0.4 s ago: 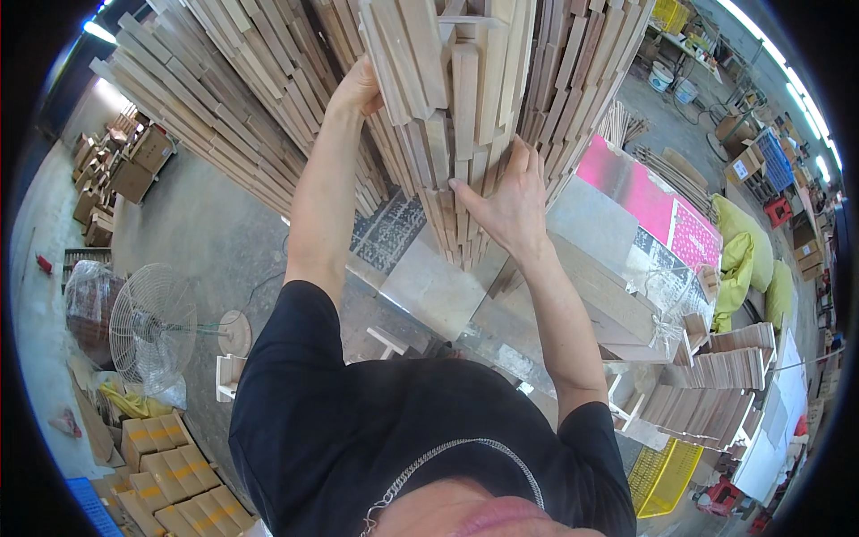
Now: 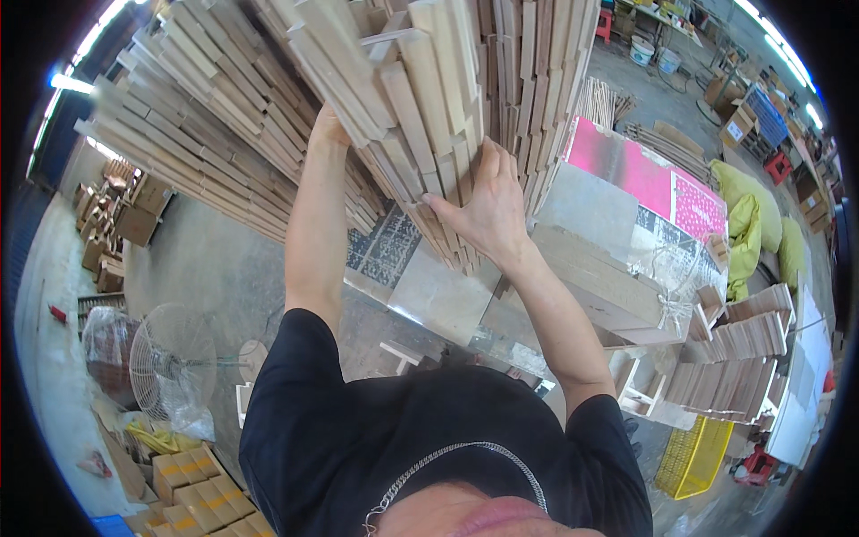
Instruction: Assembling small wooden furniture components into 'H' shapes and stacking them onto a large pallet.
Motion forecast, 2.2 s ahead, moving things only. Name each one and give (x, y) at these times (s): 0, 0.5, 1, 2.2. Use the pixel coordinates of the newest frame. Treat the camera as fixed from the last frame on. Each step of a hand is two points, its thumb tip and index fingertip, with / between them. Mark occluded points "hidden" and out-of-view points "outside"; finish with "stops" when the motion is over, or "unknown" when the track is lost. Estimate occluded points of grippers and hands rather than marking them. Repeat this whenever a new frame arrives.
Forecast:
tall stack of wooden H-frames: (421, 124) (432, 130) (429, 127) (441, 134)
left hand: (359, 63)/(387, 58) (353, 67)/(379, 60) (353, 65)/(399, 61) (401, 125)/(356, 100)
right hand: (436, 196)/(491, 141) (440, 195)/(494, 138) (407, 121)/(483, 31) (528, 87)/(485, 70)

